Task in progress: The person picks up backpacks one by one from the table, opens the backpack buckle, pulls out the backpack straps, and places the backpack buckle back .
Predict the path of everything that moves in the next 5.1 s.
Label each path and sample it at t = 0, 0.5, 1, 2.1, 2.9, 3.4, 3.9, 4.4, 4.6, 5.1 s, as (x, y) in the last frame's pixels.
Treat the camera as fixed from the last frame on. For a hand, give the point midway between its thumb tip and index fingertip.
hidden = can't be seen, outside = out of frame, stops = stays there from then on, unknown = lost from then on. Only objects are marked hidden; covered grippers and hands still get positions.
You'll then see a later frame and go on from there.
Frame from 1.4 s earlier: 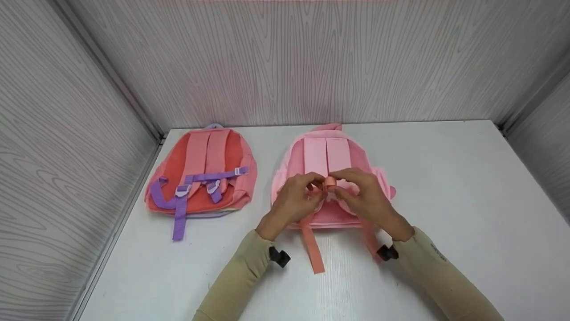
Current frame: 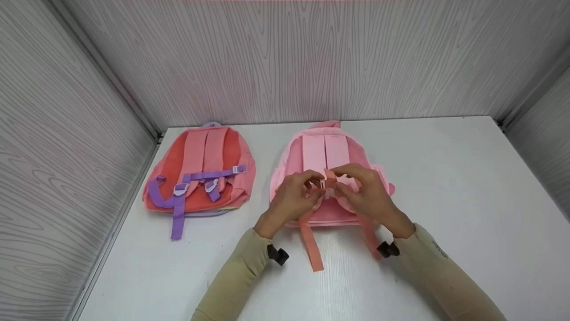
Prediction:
left hand: (320, 182) (321, 182) (322, 182) (324, 181) (336, 182) (341, 181) (348, 180) (352, 178) (354, 178) (356, 179)
right hand: (326, 176) (335, 172) (348, 163) (364, 171) (370, 173) stops

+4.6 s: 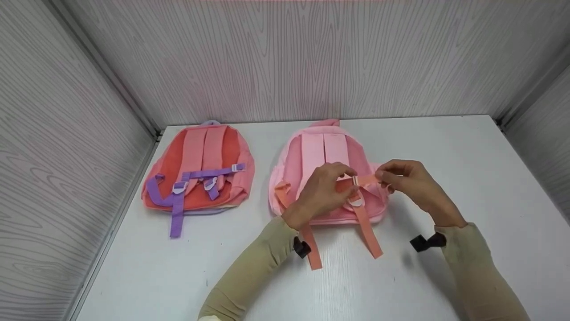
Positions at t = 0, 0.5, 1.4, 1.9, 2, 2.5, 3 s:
left hand: (353, 177) (355, 178) (364, 181) (369, 182) stops

